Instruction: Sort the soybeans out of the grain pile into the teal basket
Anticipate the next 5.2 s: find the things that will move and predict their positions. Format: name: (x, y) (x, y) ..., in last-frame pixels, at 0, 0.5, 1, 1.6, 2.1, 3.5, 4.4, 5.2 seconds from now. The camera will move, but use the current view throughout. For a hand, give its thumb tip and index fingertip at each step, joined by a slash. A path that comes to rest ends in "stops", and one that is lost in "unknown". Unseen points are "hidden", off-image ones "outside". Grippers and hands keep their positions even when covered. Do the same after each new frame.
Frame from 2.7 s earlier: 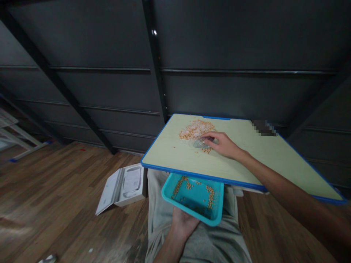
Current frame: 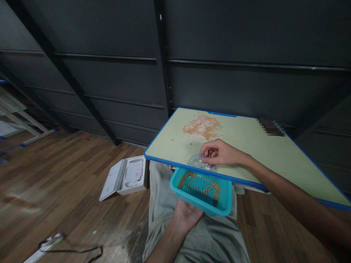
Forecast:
teal plastic basket: (201, 190) (191, 190) (191, 190) (182, 188) (178, 183) (197, 192) (195, 193) (201, 193)
clear plastic protractor: (200, 162) (201, 149) (200, 143) (195, 151) (187, 141) (216, 136) (228, 145) (226, 151)
left hand: (192, 186)/(200, 181) (185, 183)/(195, 177) (186, 183)/(195, 179) (178, 184)/(185, 175) (169, 180)/(180, 172) (191, 190)/(197, 181) (189, 187)/(196, 179) (194, 188)/(200, 182)
right hand: (204, 163)/(201, 159) (207, 150)/(204, 146) (205, 144)/(202, 141) (200, 149)/(195, 146) (191, 140)/(188, 138) (219, 135)/(217, 133) (233, 144)/(233, 144) (228, 151)/(229, 150)

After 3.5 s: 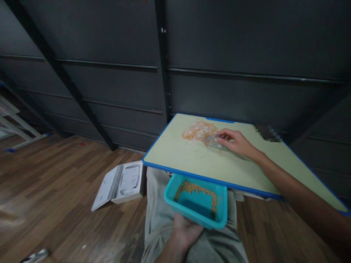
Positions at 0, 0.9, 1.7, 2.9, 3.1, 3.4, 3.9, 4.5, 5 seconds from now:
clear plastic protractor: (214, 142) (227, 150) (225, 157) (208, 154) (205, 146) (200, 145) (189, 141) (203, 134) (200, 137)
right hand: (218, 141)/(215, 139) (231, 150)/(232, 150) (227, 157)/(228, 156) (213, 153)/(207, 149) (210, 145)/(203, 141) (205, 143)/(198, 140) (192, 140)/(187, 138) (208, 132)/(202, 131) (204, 135)/(198, 134)

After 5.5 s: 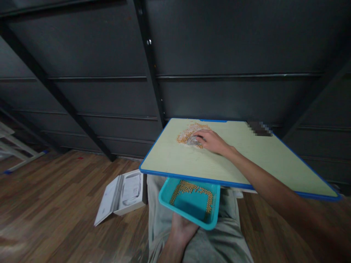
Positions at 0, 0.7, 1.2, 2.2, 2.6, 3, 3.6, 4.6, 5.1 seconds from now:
right hand: (197, 139)/(192, 138) (195, 142)/(189, 141) (194, 144)/(187, 143) (199, 137)/(192, 135) (198, 139)/(192, 138) (198, 140)/(192, 138) (197, 140)/(191, 140) (196, 142)/(190, 141) (195, 144)/(189, 143)

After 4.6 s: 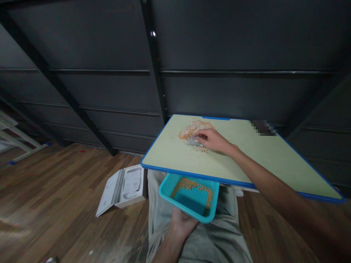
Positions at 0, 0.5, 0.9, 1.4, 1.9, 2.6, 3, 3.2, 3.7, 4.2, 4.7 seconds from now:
clear plastic protractor: (194, 142) (193, 144) (193, 146) (192, 147) (192, 149) (191, 152) (190, 153) (190, 154) (189, 156) (188, 163) (188, 159)
right hand: (198, 139)/(192, 138) (197, 141)/(191, 139) (197, 143)/(191, 141) (196, 144)/(190, 142) (196, 146)/(189, 144) (194, 149)/(188, 147) (194, 149)/(187, 148) (193, 150)/(187, 149) (192, 153)/(187, 152) (189, 161)/(187, 159) (189, 157)/(189, 156)

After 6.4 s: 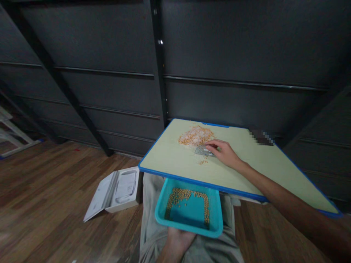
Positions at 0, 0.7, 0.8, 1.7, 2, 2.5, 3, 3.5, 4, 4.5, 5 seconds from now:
teal plastic basket: (189, 207) (188, 207) (188, 207) (193, 208) (195, 208) (200, 209) (198, 207) (200, 208) (197, 207) (196, 207) (193, 206)
clear plastic protractor: (203, 150) (201, 154) (201, 155) (200, 171) (201, 166) (202, 176) (223, 154) (216, 172) (206, 164) (203, 148) (210, 144)
left hand: (180, 203)/(189, 193) (180, 201)/(188, 190) (180, 201)/(188, 190) (187, 200)/(195, 191) (188, 201)/(196, 193) (189, 201)/(198, 195) (189, 203)/(195, 194) (190, 203)/(198, 196) (187, 202)/(196, 197) (189, 202)/(196, 201) (188, 205)/(193, 199)
right hand: (208, 148)/(204, 146) (206, 152)/(202, 151) (205, 152)/(202, 151) (201, 167)/(199, 166) (203, 164)/(202, 163) (203, 173)/(204, 171) (224, 150)/(224, 150) (217, 169)/(216, 167) (206, 160)/(203, 159) (205, 146)/(202, 145) (213, 140)/(210, 139)

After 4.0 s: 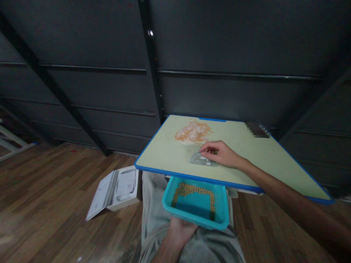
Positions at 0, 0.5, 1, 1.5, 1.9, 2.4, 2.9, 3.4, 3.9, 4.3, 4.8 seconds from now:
teal plastic basket: (196, 202) (195, 201) (192, 201) (188, 199) stops
clear plastic protractor: (203, 159) (200, 143) (207, 139) (198, 127) (195, 133) (194, 135) (193, 137) (193, 139) (192, 141) stops
left hand: (186, 197)/(194, 192) (188, 197)/(194, 196) (187, 200)/(191, 194) (179, 198)/(187, 189) (179, 201)/(185, 191) (179, 199)/(184, 190) (178, 197)/(186, 188) (180, 197)/(187, 189) stops
right hand: (202, 155)/(200, 155) (202, 141)/(199, 140) (210, 135)/(206, 135) (201, 123)/(198, 123) (200, 130)/(197, 130) (197, 133)/(193, 133) (196, 134)/(192, 134) (195, 135)/(192, 135) stops

